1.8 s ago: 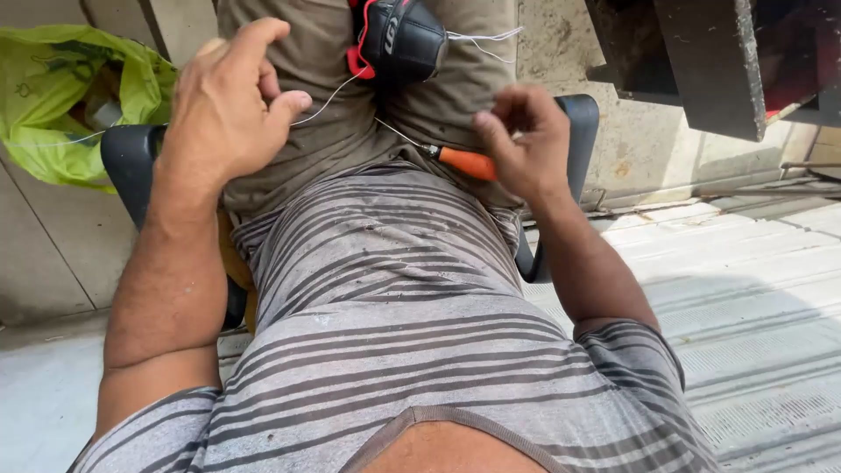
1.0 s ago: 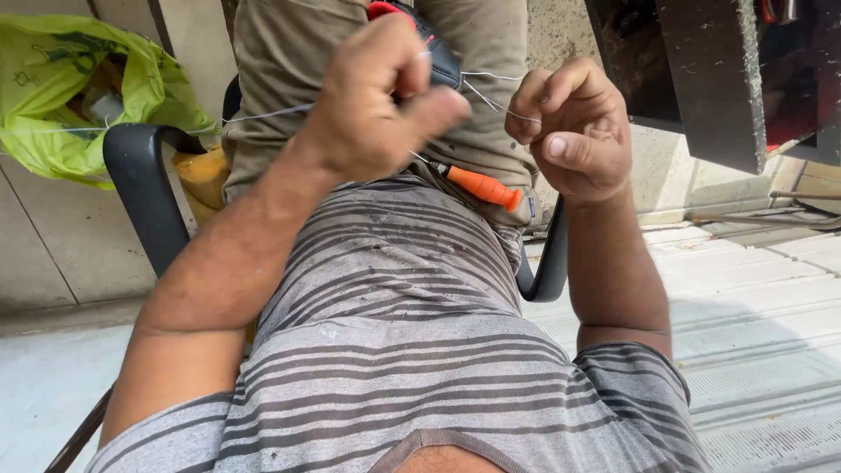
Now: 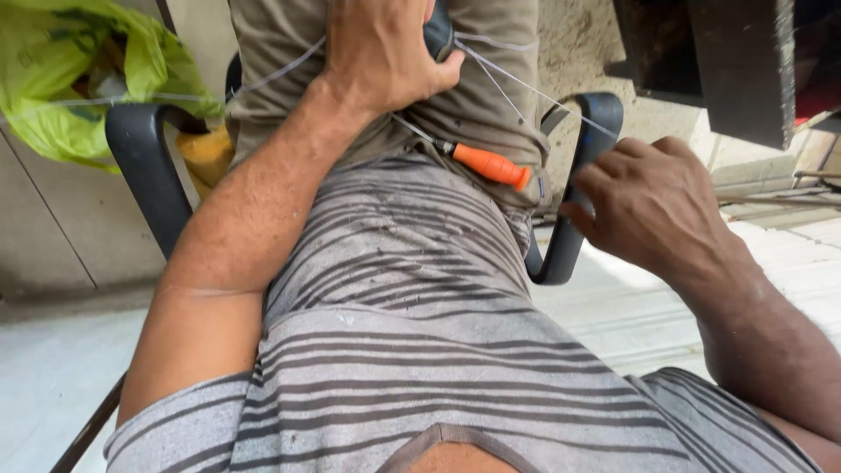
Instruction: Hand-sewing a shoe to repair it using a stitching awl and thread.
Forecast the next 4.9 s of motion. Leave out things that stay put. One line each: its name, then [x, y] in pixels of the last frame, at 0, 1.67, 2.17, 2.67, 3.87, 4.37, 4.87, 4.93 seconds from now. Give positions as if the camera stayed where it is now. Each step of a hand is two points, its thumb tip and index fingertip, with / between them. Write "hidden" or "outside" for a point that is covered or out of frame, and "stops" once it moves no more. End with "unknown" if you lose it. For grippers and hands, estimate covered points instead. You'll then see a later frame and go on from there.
black and red shoe: hidden [406, 40] [406, 40] [412, 24] [300, 70] [307, 41] [313, 15] [316, 14]
white sewing thread: [526, 85] [528, 58] [343, 65] [274, 85] hidden hidden hidden hidden

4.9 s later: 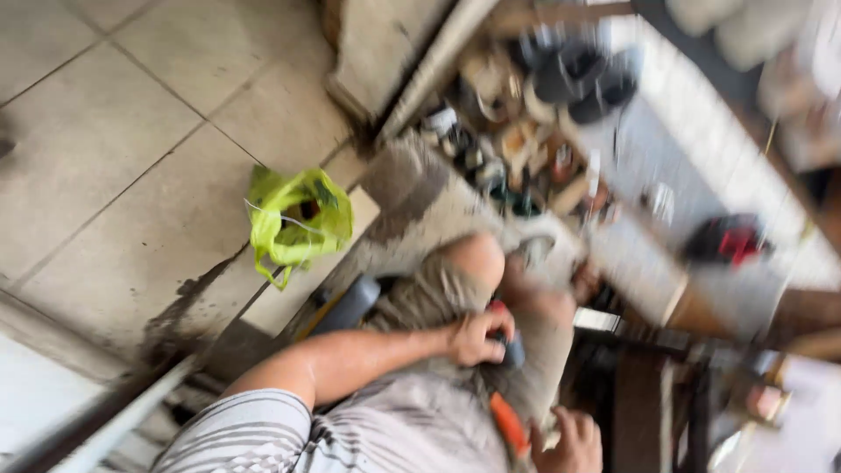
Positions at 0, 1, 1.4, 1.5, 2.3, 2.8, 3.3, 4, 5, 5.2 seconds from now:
black and red shoe: [505, 336] [534, 376] [534, 376] [534, 377] [529, 376] [526, 373] [527, 370] [527, 369] [541, 383] [526, 405]
orange-handled stitching awl: [506, 418] outside [524, 469] [522, 467] [533, 459] [530, 450] [525, 445] [523, 442] [533, 455] outside
left hand: [499, 355]/[509, 340] [525, 399]/[543, 361] [521, 393]/[543, 363] [520, 394]/[542, 364] [518, 394]/[539, 364] [515, 391]/[535, 362] [515, 388]/[535, 360] [516, 384]/[535, 358] [523, 410]/[546, 371] [510, 425]/[523, 375]
right hand: [522, 419]/[550, 414] outside outside/[541, 459] outside/[539, 456] [550, 470]/[550, 451] [549, 461]/[545, 439] [546, 454]/[538, 432] [545, 447]/[536, 426] [554, 470]/[548, 445] outside

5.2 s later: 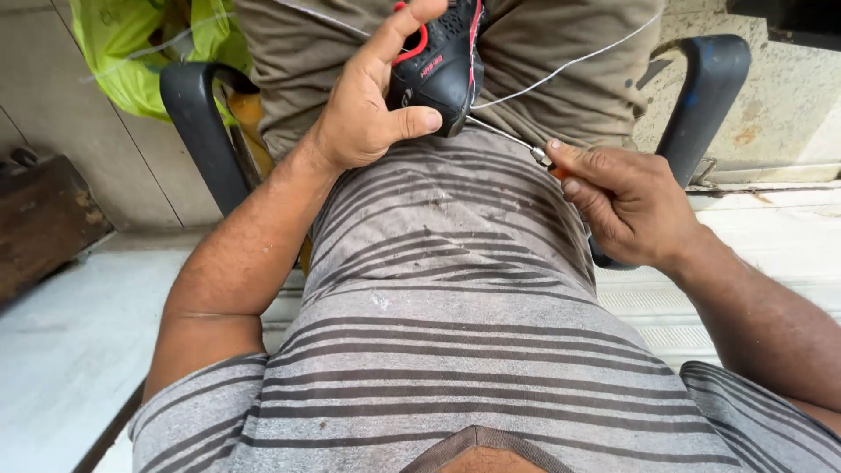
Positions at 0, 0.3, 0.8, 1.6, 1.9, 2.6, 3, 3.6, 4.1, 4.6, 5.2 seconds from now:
black and red shoe: [440, 68] [430, 82] [425, 75] [425, 46] [426, 37] [422, 32] [422, 38] [422, 39] [422, 41] [437, 17] outside
orange-handled stitching awl: [560, 169] [549, 175] [534, 172] [525, 161] [520, 153] [524, 150] [525, 153] [507, 146] [513, 151] [559, 92] [618, 17]
left hand: [442, 117]/[434, 5] [440, 130]/[428, 21] [436, 124]/[424, 19] [433, 106]/outside [432, 103]/outside [432, 95]/outside [432, 100]/outside [437, 98]/outside [435, 99]/outside [452, 56]/outside [520, 15]/outside
right hand: [569, 184]/[552, 151] [558, 184]/[543, 153] [536, 183]/[527, 153] [527, 170]/[514, 141] [520, 174]/[511, 142] [519, 154]/[505, 128] [512, 160]/[503, 132] [508, 164]/[494, 142] [501, 157]/[492, 130] [493, 79]/[506, 82] outside/[580, 14]

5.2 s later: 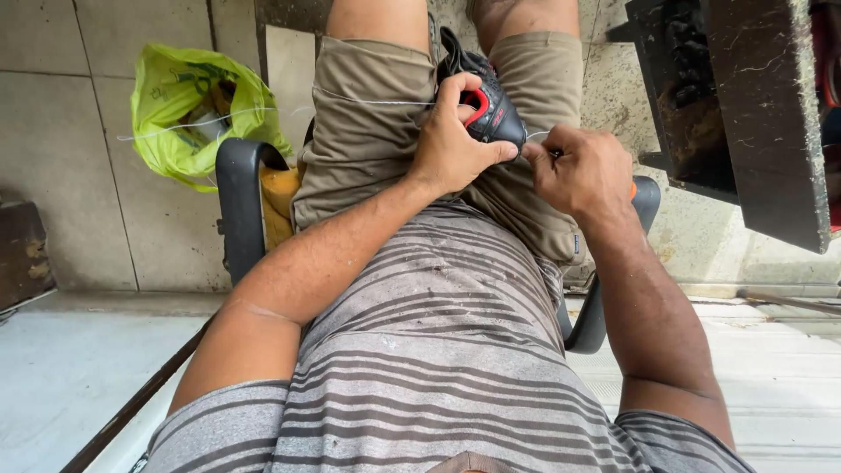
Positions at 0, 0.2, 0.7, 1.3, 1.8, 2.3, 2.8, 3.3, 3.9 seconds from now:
black and red shoe: [486, 110] [489, 109] [495, 98] [495, 105] [504, 101] [496, 102] [502, 87] [510, 111] [486, 111]
orange-handled stitching awl: [576, 163] [578, 164] [590, 146] [579, 133] [582, 135] [602, 149] [602, 129] [642, 148] [515, 228]
white sewing thread: [376, 101] [376, 101] [376, 101] [423, 81] [366, 107] [371, 108] [371, 127] [380, 139] [562, 137]
left hand: [513, 153]/[480, 89] [516, 153]/[483, 90] [534, 131]/[506, 76] [350, 55]/[348, 68] [507, 123]/[487, 126] [534, 145]/[520, 126] [531, 128]/[499, 102] [530, 159]/[505, 114] [433, 164]/[420, 96]
right hand: [528, 145]/[550, 157] [529, 144]/[558, 157] [542, 122]/[558, 131] [550, 119]/[567, 131] [558, 121]/[566, 131] [556, 120]/[561, 126] [553, 105]/[560, 107] [540, 144]/[594, 139] [548, 192]/[572, 181]

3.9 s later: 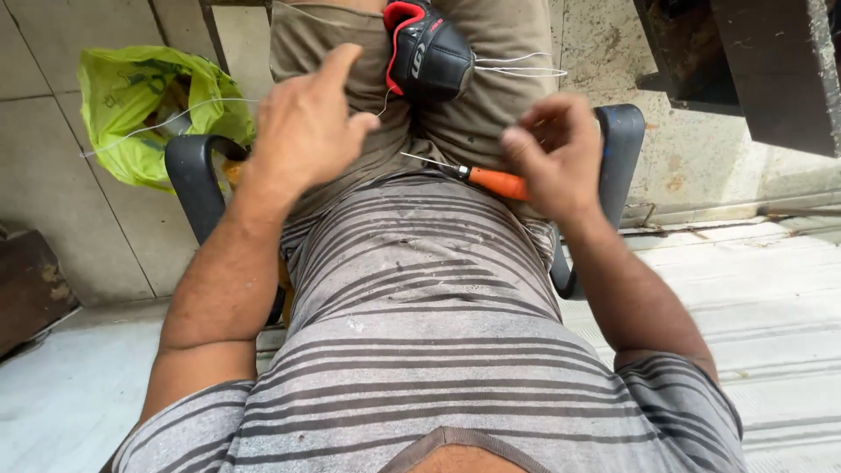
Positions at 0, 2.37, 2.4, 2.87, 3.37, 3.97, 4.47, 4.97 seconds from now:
black and red shoe: [428, 55] [390, 84] [379, 89] [372, 78] [372, 78] [391, 69] [401, 31] [395, 43]
white sewing thread: [513, 70] [516, 73] [513, 70] [209, 66] [498, 92] [359, 97] [257, 108] [213, 114]
left hand: [382, 125]/[354, 51] [410, 61]/[371, 47] [377, 48]/[346, 44] outside [76, 97]/outside [345, 106]/[331, 128] [80, 142]/[127, 201] [95, 224]/outside
right hand: [508, 135]/[531, 118] [488, 149]/[543, 0] [488, 149]/[543, 0] [514, 72]/[518, 71] [490, 108]/[489, 50] [397, 90]/[439, 48] [409, 63]/[465, 56] [438, 55]/[478, 45]

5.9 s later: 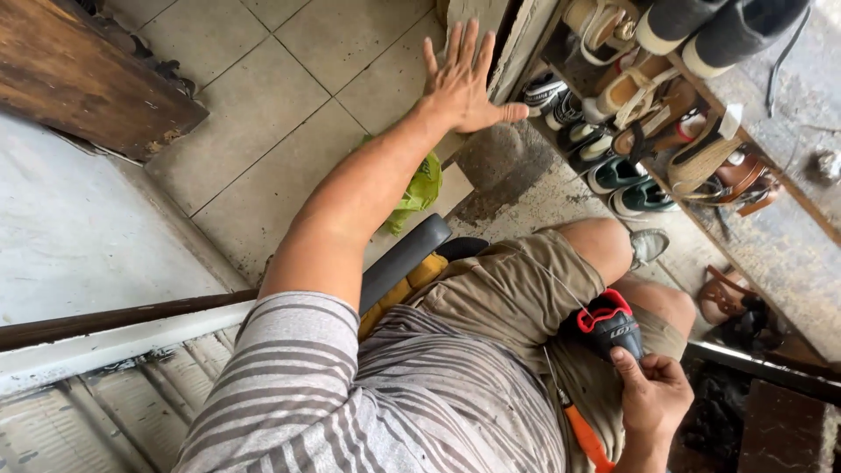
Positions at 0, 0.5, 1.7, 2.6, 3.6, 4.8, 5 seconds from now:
black and red shoe: [608, 326] [609, 327] [608, 320] [640, 329] [636, 342] stops
orange-handled stitching awl: [580, 428] [580, 428] [580, 428] [578, 409] [642, 451] [649, 439] [652, 437]
left hand: [526, 113]/[489, 34] [551, 88]/[517, 2] [239, 115]/[223, 106] [615, 345]/[650, 308] [618, 364]/[647, 334] [609, 366]/[634, 332] [612, 364]/[641, 333]
right hand: [619, 348]/[640, 367] [620, 347]/[640, 366] [629, 342]/[646, 363] [569, 424]/[583, 415] [625, 452]/[637, 440] [644, 454]/[648, 426] [646, 447]/[648, 422]

